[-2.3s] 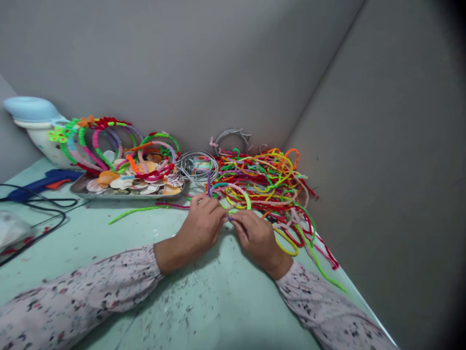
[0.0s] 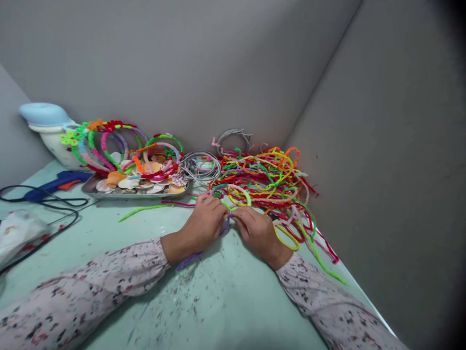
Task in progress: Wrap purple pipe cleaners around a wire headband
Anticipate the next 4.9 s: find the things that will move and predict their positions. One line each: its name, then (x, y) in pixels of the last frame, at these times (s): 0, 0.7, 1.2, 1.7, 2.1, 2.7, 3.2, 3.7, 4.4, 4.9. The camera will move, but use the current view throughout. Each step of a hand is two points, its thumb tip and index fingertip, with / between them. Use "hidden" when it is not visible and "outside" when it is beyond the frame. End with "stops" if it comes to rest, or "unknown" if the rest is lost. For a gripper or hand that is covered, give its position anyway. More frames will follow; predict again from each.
purple pipe cleaner: (200, 253) (213, 245) (214, 248) (208, 243) (207, 238) (209, 210) (207, 208) (210, 199) (213, 196) (213, 190)
left hand: (226, 215)/(229, 218) (226, 219)/(230, 218) (228, 216)/(227, 216) (227, 215)/(226, 214) (227, 214)/(227, 215) (229, 214)/(227, 218) (230, 214)/(229, 213) (228, 212)/(223, 220) (230, 211)/(228, 211) (223, 205)/(224, 205)
right hand: (236, 220)/(231, 216) (237, 219)/(232, 214) (237, 218)/(231, 213) (237, 217)/(230, 213) (239, 217)/(231, 213) (237, 218)/(231, 214) (239, 217)/(231, 213) (236, 219)/(230, 216) (239, 215)/(234, 211) (254, 204)/(258, 193)

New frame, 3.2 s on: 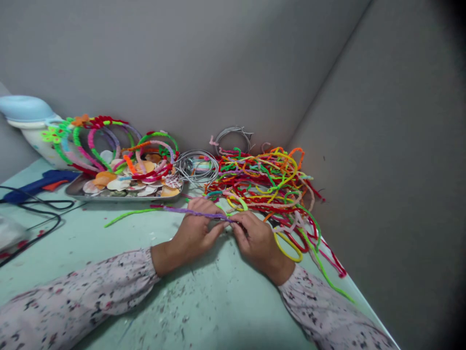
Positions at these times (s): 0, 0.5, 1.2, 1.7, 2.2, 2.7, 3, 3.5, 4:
multicolored wrapped wire headband: (230, 195) (230, 196) (231, 196) (232, 192) (231, 182) (231, 180) (233, 183) (226, 200) (224, 203)
purple pipe cleaner: (201, 214) (205, 204) (208, 201) (207, 195) (209, 211) (206, 202) (204, 216) (198, 241) (197, 249)
left hand: (226, 222)/(225, 221) (224, 219)/(219, 227) (226, 218)/(224, 218) (218, 212)/(219, 212) (230, 224)/(229, 217) (228, 221)/(229, 222) (228, 236)/(233, 239) (221, 258)/(227, 253) (223, 262)/(225, 259)
right hand: (236, 225)/(228, 221) (232, 227)/(226, 224) (236, 224)/(231, 218) (253, 211)/(258, 199) (248, 207)/(243, 213) (246, 211)/(244, 216) (251, 222)/(247, 227) (245, 243)/(239, 243) (244, 245)/(239, 243)

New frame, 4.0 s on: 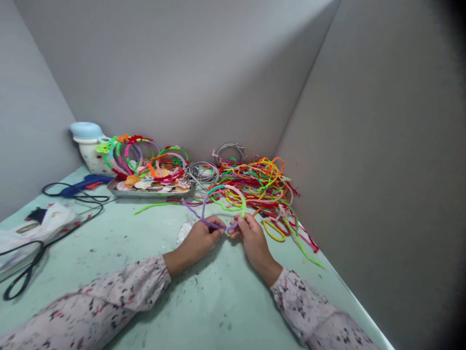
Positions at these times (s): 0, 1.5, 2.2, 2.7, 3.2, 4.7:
right hand: (239, 216)/(235, 219) (232, 221)/(235, 213) (232, 227)/(236, 211) (233, 227)/(236, 213) (235, 232)/(235, 215) (234, 226)/(234, 216)

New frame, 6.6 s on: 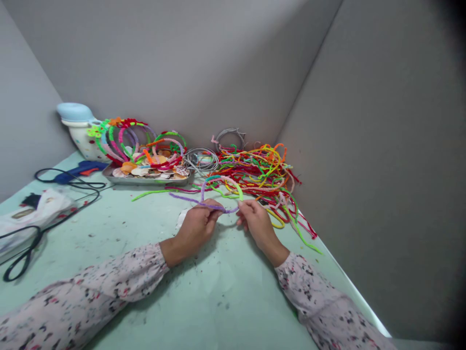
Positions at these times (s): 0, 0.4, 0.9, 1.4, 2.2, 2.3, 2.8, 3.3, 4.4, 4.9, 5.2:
multicolored wrapped wire headband: (222, 181) (222, 184) (225, 192) (224, 196) (226, 183) (227, 179) (232, 178) (230, 178) (231, 178) (230, 177) (234, 174)
purple pipe cleaner: (204, 204) (204, 204) (216, 197) (214, 198) (208, 196) (210, 190) (219, 184) (216, 183) (213, 187) (211, 186) (217, 180)
left hand: (220, 212)/(225, 213) (220, 212)/(225, 213) (223, 214)/(224, 211) (222, 214)/(222, 216) (219, 211)/(218, 215) (221, 207)/(220, 211) (224, 206)/(228, 204) (224, 203)/(229, 200) (222, 203)/(227, 203) (221, 202)/(225, 204) (225, 198)/(230, 199)
right hand: (240, 202)/(240, 205) (230, 217)/(225, 210) (232, 216)/(227, 214) (228, 217)/(228, 218) (227, 217)/(228, 218) (228, 212)/(229, 214) (233, 206)/(233, 206) (232, 205)/(232, 206) (231, 206)/(231, 207) (230, 206)/(231, 207) (234, 202)/(234, 202)

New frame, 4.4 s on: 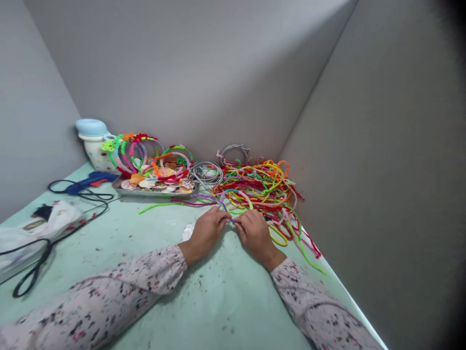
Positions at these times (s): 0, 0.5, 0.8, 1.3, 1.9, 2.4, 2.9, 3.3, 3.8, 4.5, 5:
multicolored wrapped wire headband: (237, 194) (236, 194) (239, 190) (253, 191) (247, 182) (239, 182) (235, 184) (237, 183) (237, 182) (242, 182) (240, 185)
purple pipe cleaner: (218, 202) (217, 201) (222, 196) (238, 196) (230, 192) (224, 194) (218, 196) (221, 194) (222, 193) (223, 195) (222, 201)
left hand: (227, 219)/(232, 219) (227, 218)/(230, 220) (230, 213)/(235, 215) (242, 211)/(248, 212) (238, 205)/(242, 208) (231, 206)/(233, 209) (231, 207)/(230, 212) (234, 206)/(233, 209) (234, 205)/(232, 211) (233, 205)/(233, 207) (228, 202)/(236, 196)
right hand: (236, 223)/(235, 223) (235, 222)/(235, 223) (239, 219)/(238, 218) (251, 216)/(251, 217) (246, 210)/(246, 210) (240, 210)/(239, 211) (238, 210)/(236, 211) (239, 210)/(238, 210) (238, 209)/(238, 209) (245, 205)/(244, 204) (243, 207)/(242, 205)

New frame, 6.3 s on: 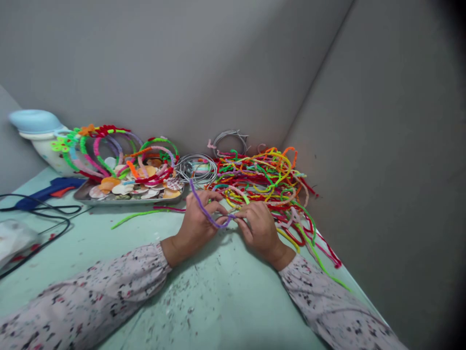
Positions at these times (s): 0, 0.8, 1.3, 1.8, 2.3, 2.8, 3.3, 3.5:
purple pipe cleaner: (208, 216) (207, 210) (206, 207) (204, 202) stops

